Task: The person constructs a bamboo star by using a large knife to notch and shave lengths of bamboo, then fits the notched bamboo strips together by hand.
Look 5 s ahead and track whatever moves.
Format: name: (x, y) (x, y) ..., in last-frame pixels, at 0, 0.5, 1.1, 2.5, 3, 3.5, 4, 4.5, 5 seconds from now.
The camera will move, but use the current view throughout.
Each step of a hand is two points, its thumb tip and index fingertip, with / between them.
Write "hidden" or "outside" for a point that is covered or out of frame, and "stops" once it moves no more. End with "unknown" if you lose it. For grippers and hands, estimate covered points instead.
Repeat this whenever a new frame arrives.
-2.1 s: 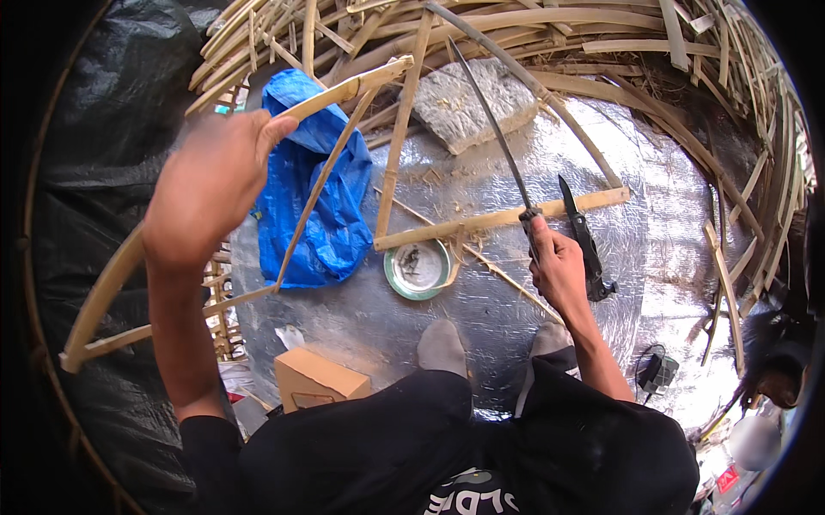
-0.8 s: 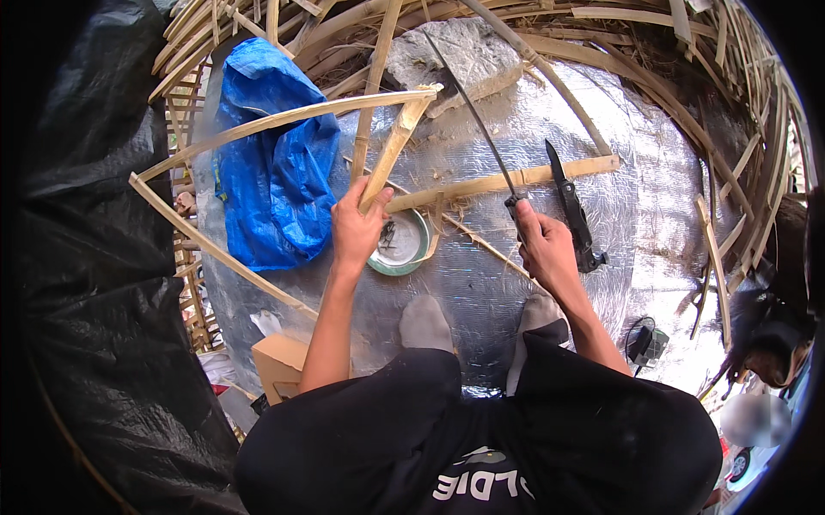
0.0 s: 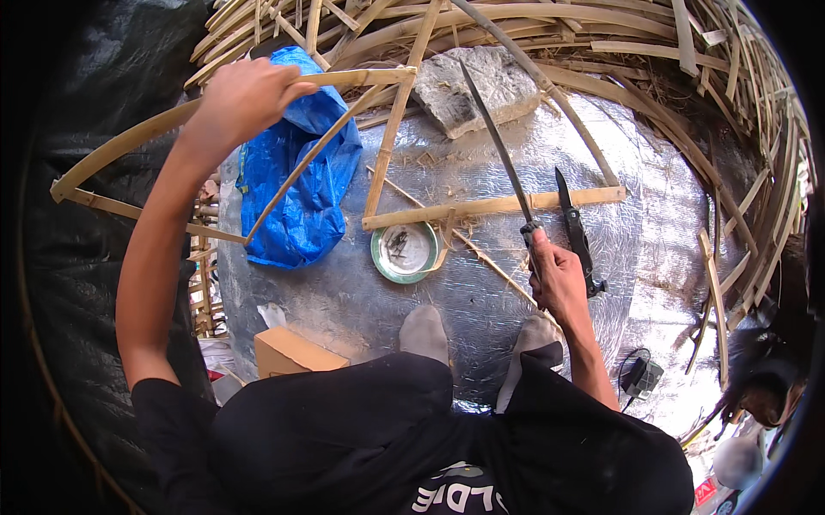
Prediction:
bamboo triangle frame with one thick side: (181, 116) (230, 92) (244, 114) (252, 166) (265, 162) (246, 129) (268, 117) (266, 127) (266, 75)
long machete: (508, 167) (495, 155) (490, 151) (470, 151) (456, 159) (486, 151) (521, 143) (483, 146) (470, 152)
left hand: (311, 86)/(280, 85) (358, 89)/(311, 95) (371, 111)/(318, 120) (370, 127)/(327, 140) (388, 142)/(349, 145) (382, 101)/(333, 105) (400, 104)/(358, 102) (393, 112)/(354, 111) (403, 98)/(364, 86)
right hand: (537, 232)/(535, 274) (524, 220)/(522, 264) (519, 217)/(519, 259) (502, 207)/(504, 249) (489, 214)/(488, 255) (516, 213)/(516, 257) (524, 207)/(508, 243) (501, 204)/(499, 241) (489, 205)/(502, 231)

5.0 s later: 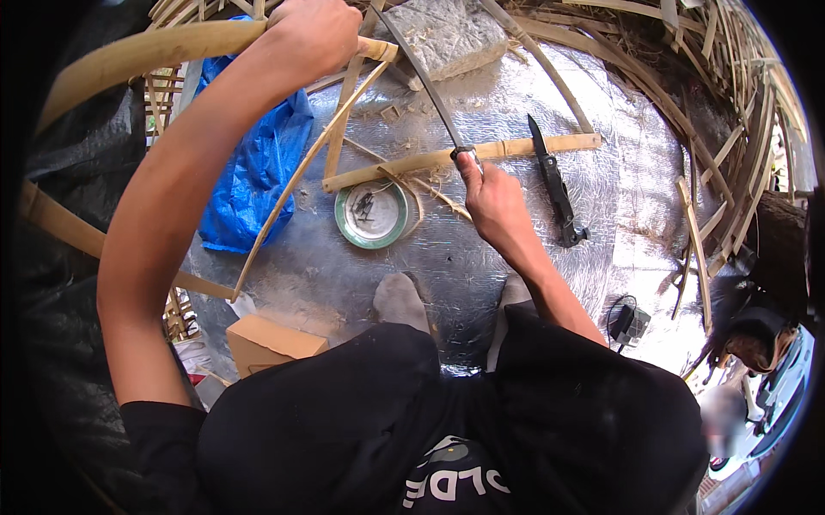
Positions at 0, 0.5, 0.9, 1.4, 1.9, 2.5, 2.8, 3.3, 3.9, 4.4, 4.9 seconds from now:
bamboo triangle frame with one thick side: (213, 39) (253, 144) (289, 47) (341, 14) (124, 20) (228, 122) hidden (139, 161) (179, 139) (206, 127) (209, 138)
long machete: (438, 103) (434, 100) (438, 101) (440, 100) (447, 103) (455, 99) (485, 132) (507, 113) (470, 129) (470, 80) (431, 99)
left hand: (364, 49)/(320, 40) (375, 12)/outside (398, 0)/outside outside outside outside (187, 57)/(107, 99) (281, 108)/(214, 130) (310, 88)/(260, 100) (357, 82)/(316, 83) (362, 85)/(316, 90)
right hand: (463, 156)/(476, 184) (466, 154)/(476, 183) (475, 148)/(472, 180) (480, 146)/(476, 179) (493, 143)/(483, 179) (497, 146)/(494, 191) (516, 198)/(516, 229) (532, 208)/(524, 252) (504, 212)/(502, 252) (495, 140)/(502, 194) (454, 147)/(478, 185)

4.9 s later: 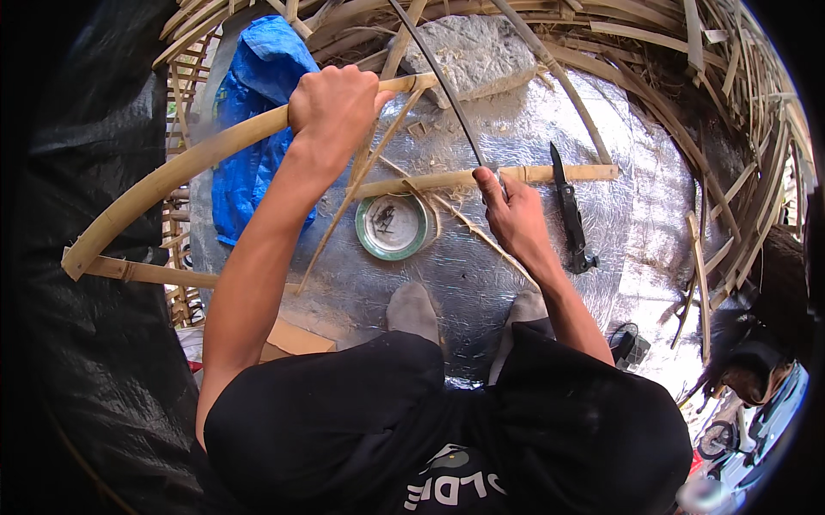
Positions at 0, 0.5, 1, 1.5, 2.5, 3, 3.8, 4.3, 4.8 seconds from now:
bamboo triangle frame with one thick side: (239, 136) (226, 63) (233, 69) (296, 284) (413, 179) (263, 63) (390, 175) (418, 144) (438, 153)
long machete: (460, 118) (465, 116) (475, 118) (470, 111) (514, 122) (487, 216) (651, 182) stops
left hand: (395, 100)/(349, 100) (391, 76)/(338, 61) (388, 82)/(352, 72) (390, 145)/(370, 161) (415, 192)/(399, 191) (254, 87)/(252, 92) (338, 88)/(370, 100) (342, 81)/(377, 81) (395, 90)/(383, 111)
right hand: (480, 169)/(499, 207) (488, 160)/(505, 204) (491, 154)/(509, 199) (491, 159)/(509, 205) (539, 184)/(540, 225) (544, 278)/(569, 271) (668, 224)/(665, 228) (531, 166)/(533, 170) (566, 166)/(550, 182)

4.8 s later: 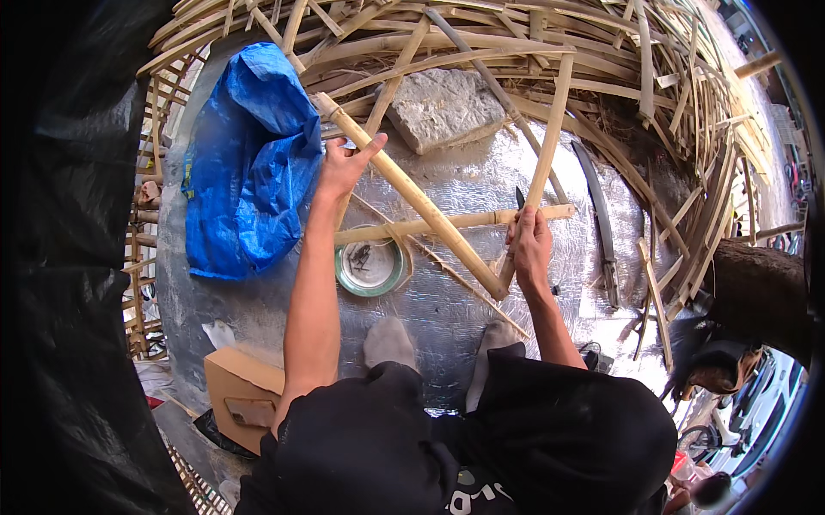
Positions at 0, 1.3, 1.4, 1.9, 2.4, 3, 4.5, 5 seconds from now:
bamboo triangle frame with one thick side: (415, 196) (330, 227) (316, 234) (275, 254) (290, 245) (357, 235) (413, 117) (399, 67)
bamboo triangle frame with one grey side: (458, 221) (410, 244) (390, 250) (399, 266) (401, 250) (428, 277) (511, 204) (534, 168)
small black knife: (521, 200) (521, 200) (521, 200) (528, 251) stops
left hand: (381, 135)/(364, 154) (286, 145)/(300, 168) (261, 145)/(272, 173) (193, 165)/(218, 195) (207, 158)/(230, 195) (312, 168)/(314, 208) (335, 25)/(356, 56) outside
right hand: (529, 207)/(515, 222) (486, 232)/(496, 223) (468, 234)/(488, 219) (534, 283)/(552, 272) (549, 267)/(574, 247) (462, 286)/(457, 280) (591, 210)/(563, 195) (610, 174)/(583, 165)

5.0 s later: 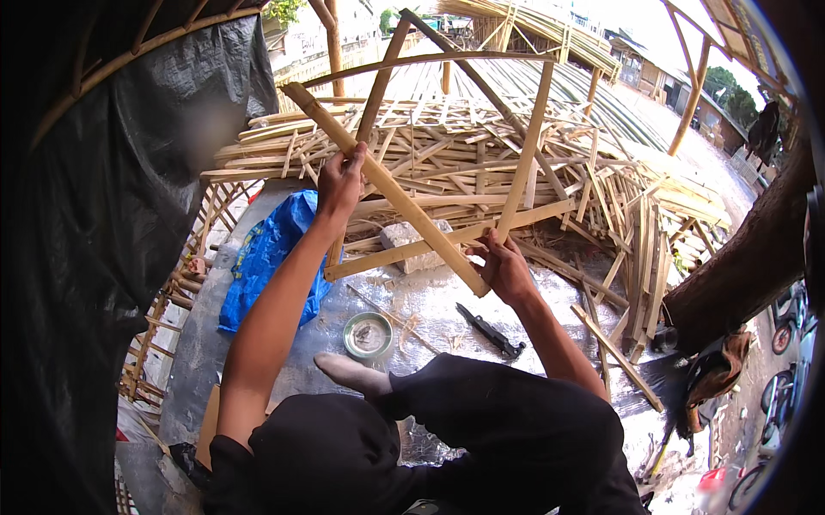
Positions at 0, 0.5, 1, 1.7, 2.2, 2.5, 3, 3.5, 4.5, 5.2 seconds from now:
bamboo triangle frame with one thick side: (391, 191) (398, 164) (383, 238) (376, 294) (373, 306) (373, 300) (375, 306) (372, 303) (360, 302) (364, 314)
bamboo triangle frame with one grey side: (454, 238) (457, 200) (433, 264) (419, 322) (422, 334) (419, 336) (419, 334) (412, 331) (405, 333) (404, 345)
left hand: (362, 143)/(366, 156) (355, 110)/(358, 129) (355, 194)/(352, 203) (362, 256)/(358, 265) (362, 268)/(358, 283) (381, 294)/(352, 295) (402, 333)/(400, 336) (402, 339)/(400, 339) (383, 330)/(379, 326) (386, 339)/(384, 339)
right hand: (494, 231)/(482, 233) (509, 188)/(493, 190) (477, 251)/(458, 254) (452, 317)/(441, 321) (454, 328)/(443, 329) (452, 330)/(443, 330) (450, 327)/(444, 328) (465, 280)/(473, 282) (469, 248)/(469, 266) (471, 256)/(472, 278)

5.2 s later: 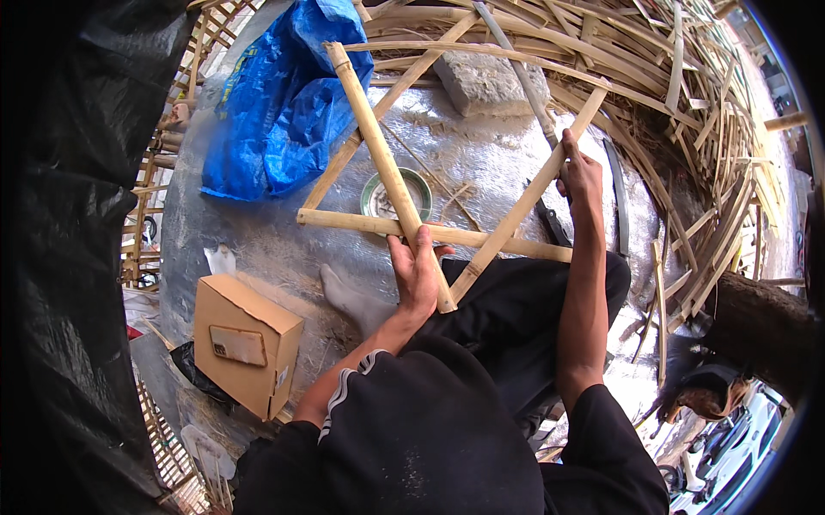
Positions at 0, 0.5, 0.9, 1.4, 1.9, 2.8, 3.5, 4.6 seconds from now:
bamboo triangle frame with one thick side: (393, 180) (388, 178) (392, 175) (386, 153) (339, 44) (405, 167) (383, 189) (306, 171)
bamboo triangle frame with one grey side: (446, 234) (443, 232) (448, 232) (449, 232) (437, 140) (458, 217) (452, 238) (412, 219)
left hand: (422, 227)/(419, 220) (426, 229)/(425, 214) (430, 226)/(423, 213) (432, 229)/(424, 214) (406, 138)/(397, 120) (433, 209)/(424, 197) (418, 233)/(407, 216) (354, 211)/(341, 193)
right hand: (566, 130)/(556, 157) (564, 128)/(554, 161) (563, 133)/(553, 162) (588, 132)/(570, 159) (610, 54)/(578, 77) (580, 124)/(564, 152) (552, 126)/(540, 157) (521, 85)/(523, 90)

